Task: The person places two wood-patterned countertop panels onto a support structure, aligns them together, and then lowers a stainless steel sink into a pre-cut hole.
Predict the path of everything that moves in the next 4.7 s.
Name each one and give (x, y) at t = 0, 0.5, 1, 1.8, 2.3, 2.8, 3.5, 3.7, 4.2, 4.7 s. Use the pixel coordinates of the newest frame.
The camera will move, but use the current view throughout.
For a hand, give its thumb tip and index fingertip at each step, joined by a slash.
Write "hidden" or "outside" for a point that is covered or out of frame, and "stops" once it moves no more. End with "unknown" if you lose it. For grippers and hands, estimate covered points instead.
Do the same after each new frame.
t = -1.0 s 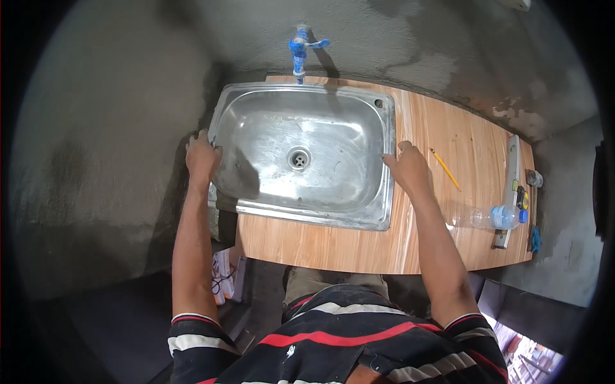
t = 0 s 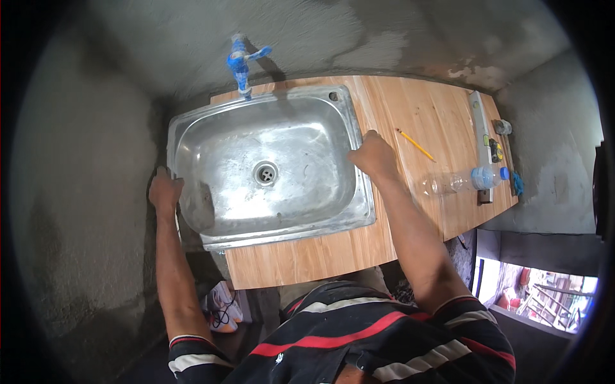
stainless steel sink: (267, 169) (266, 170) (270, 167) (268, 165) (285, 167) (256, 179) stops
left hand: (178, 182)/(164, 176) (179, 181)/(166, 175) (176, 178)/(164, 172) (173, 180)/(156, 171) (174, 235)/(156, 228) (200, 312)/(186, 309) (334, 349)/(330, 342) (319, 343)/(310, 340) (365, 351)/(361, 348) (377, 361)/(377, 358)
right hand: (359, 154)/(368, 144) (358, 154)/(370, 144) (359, 150)/(372, 138) (361, 137)/(360, 135) (359, 135)/(357, 137) (363, 130)/(357, 136) (401, 272)/(397, 274) (412, 273)/(411, 270) (358, 275)/(351, 268) (335, 309)/(324, 305)

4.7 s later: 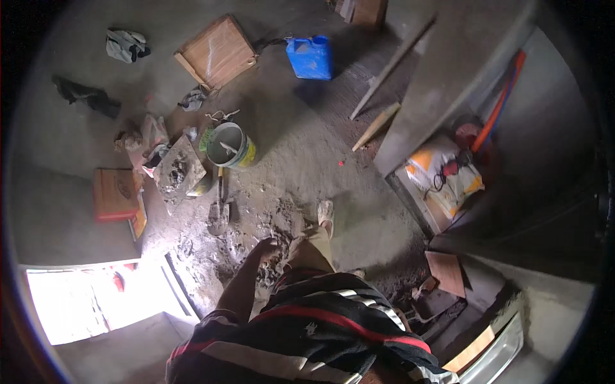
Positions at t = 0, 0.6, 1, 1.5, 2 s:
left hand: (281, 247)/(276, 240) (237, 201)/(233, 200) (243, 195)/(241, 199) (220, 92)/(227, 101) (209, 87)/(209, 93)
right hand: (381, 301)/(387, 293) (340, 184)/(347, 170) (335, 134)/(337, 120) (295, 58)/(301, 60) (267, 46)/(274, 47)

